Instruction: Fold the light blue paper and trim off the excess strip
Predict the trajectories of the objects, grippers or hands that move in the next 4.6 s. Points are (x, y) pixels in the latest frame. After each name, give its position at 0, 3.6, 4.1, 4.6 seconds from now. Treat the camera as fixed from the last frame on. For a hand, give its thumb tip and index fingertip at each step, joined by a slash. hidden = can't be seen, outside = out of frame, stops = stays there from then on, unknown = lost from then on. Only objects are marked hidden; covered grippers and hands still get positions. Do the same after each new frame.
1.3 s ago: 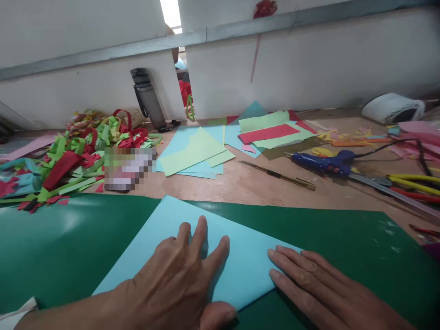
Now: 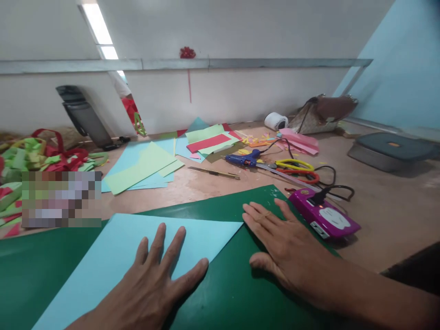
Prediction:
light blue folded paper: (141, 261) hidden hidden (161, 251)
left hand: outside/(206, 263) (74, 188)/(93, 173) (87, 173)/(86, 166) (102, 184)/(113, 170)

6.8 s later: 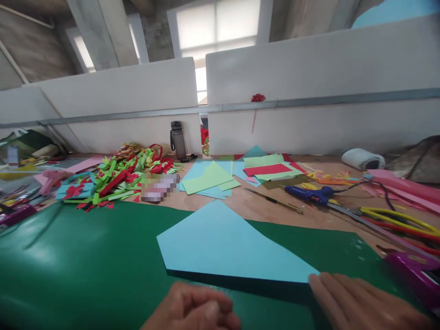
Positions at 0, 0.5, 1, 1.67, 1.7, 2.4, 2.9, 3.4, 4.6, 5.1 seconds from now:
light blue folded paper: hidden (229, 249) (281, 267) (247, 261) (245, 261) (240, 257) (245, 242) (241, 238) (247, 237) (245, 237)

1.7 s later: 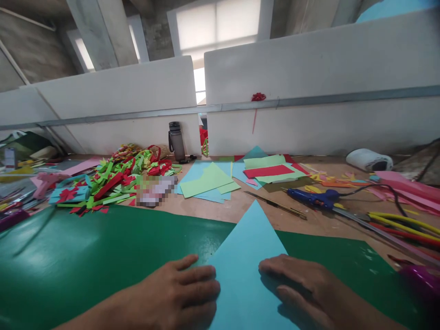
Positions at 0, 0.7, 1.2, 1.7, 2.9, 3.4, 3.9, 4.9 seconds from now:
light blue folded paper: (244, 275) (239, 270) (245, 253) (241, 248) (247, 246) (245, 246) (245, 246) (245, 251)
left hand: (208, 317)/(216, 311) (205, 313)/(205, 310) (198, 264)/(186, 280) (200, 250)/(190, 263) (204, 259)/(184, 264) (202, 260)/(184, 261) (200, 260)/(183, 264) (200, 262)/(183, 265)
right hand: (277, 287)/(259, 271) (281, 286)/(260, 267) (281, 276)/(268, 229) (275, 260)/(271, 221) (277, 257)/(273, 223) (274, 258)/(275, 223) (275, 259)/(275, 222) (280, 268)/(275, 223)

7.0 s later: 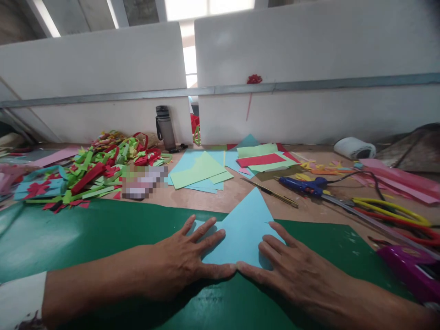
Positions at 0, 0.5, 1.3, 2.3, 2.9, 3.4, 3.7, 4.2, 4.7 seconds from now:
light blue folded paper: (242, 234) (242, 237) (242, 240) (243, 241) (245, 243) (242, 236) (213, 231) (209, 232) (206, 233)
slim gold craft knife: (271, 192) (271, 192) (271, 192) (271, 192) (271, 192) (271, 192) (271, 192) (271, 192) (261, 189)
left hand: (192, 272)/(239, 271) (184, 266)/(230, 270) (148, 265)/(181, 262) (206, 307)/(216, 278) (184, 294)/(188, 279) (251, 325)/(260, 256) (214, 320)/(227, 254) (214, 273)/(223, 254) (240, 296)/(242, 244)
right hand: (267, 269)/(238, 262) (275, 272)/(249, 265) (342, 290)/(299, 275) (304, 279)/(273, 269) (342, 292)/(299, 279) (311, 287)/(279, 265) (253, 312)/(233, 264) (277, 212)/(273, 210) (269, 194)/(265, 187)

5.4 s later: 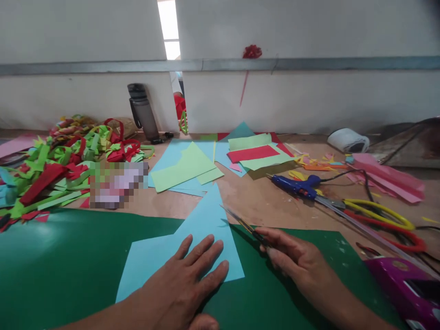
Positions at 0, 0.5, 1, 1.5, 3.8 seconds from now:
slim gold craft knife: (253, 231) (271, 268) (279, 277) (280, 298) outside
right hand: (266, 246)/(251, 231) (266, 244)/(250, 230) (274, 244)/(259, 238) (279, 256)/(263, 253) (285, 286)/(264, 272)

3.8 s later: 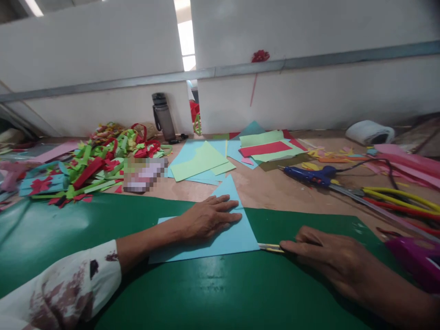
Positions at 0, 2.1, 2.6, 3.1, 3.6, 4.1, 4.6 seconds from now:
light blue folded paper: (214, 229) (214, 230) (213, 229) (213, 229) (213, 230) (231, 228) (245, 224)
slim gold craft knife: (280, 249) (272, 257) (263, 257) (254, 257) (247, 260) (271, 257) (277, 252)
left hand: (229, 226)/(242, 218) (230, 224)/(241, 218) (229, 224)/(241, 218) (230, 224)/(241, 218) (230, 223)/(242, 217) (256, 223)/(263, 219) (241, 225)/(257, 220)
right hand: (297, 255)/(277, 246) (296, 261)/(275, 262) unknown

